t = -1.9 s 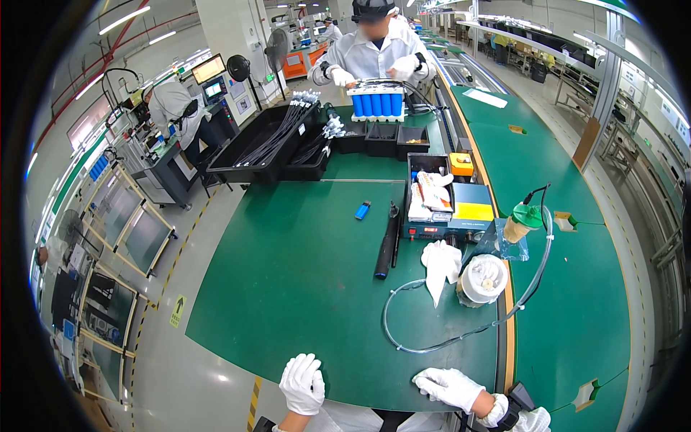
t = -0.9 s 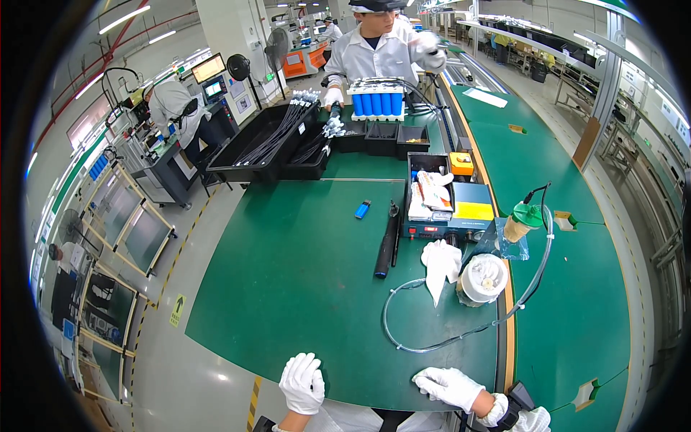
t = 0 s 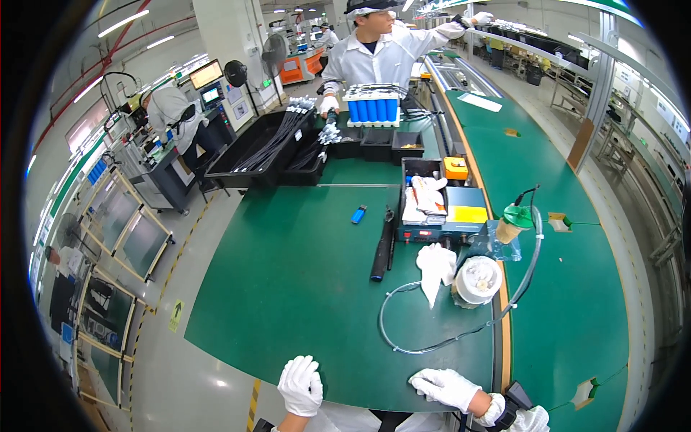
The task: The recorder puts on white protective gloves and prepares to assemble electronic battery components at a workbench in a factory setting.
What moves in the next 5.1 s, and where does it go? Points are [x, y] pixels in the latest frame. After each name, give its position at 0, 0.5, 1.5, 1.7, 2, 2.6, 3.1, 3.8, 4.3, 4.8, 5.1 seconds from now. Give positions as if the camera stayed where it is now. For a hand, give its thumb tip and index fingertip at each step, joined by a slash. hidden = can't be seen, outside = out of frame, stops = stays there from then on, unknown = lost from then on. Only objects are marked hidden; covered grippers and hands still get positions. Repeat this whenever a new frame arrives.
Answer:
left hand: [315, 375]/[314, 366] [311, 375]/[310, 366] [311, 377]/[310, 369] [314, 376]/[313, 368] [336, 354]/[339, 342] [344, 340]/[342, 331] [342, 339]/[337, 328] [365, 388]/[364, 378] stops
right hand: [414, 382]/[415, 387] [411, 381]/[411, 384] [472, 326]/[473, 316] [450, 376]/[457, 375] [352, 409]/[360, 397] [349, 395]/[354, 385] [354, 406]/[349, 399] [395, 397]/[407, 399] stops

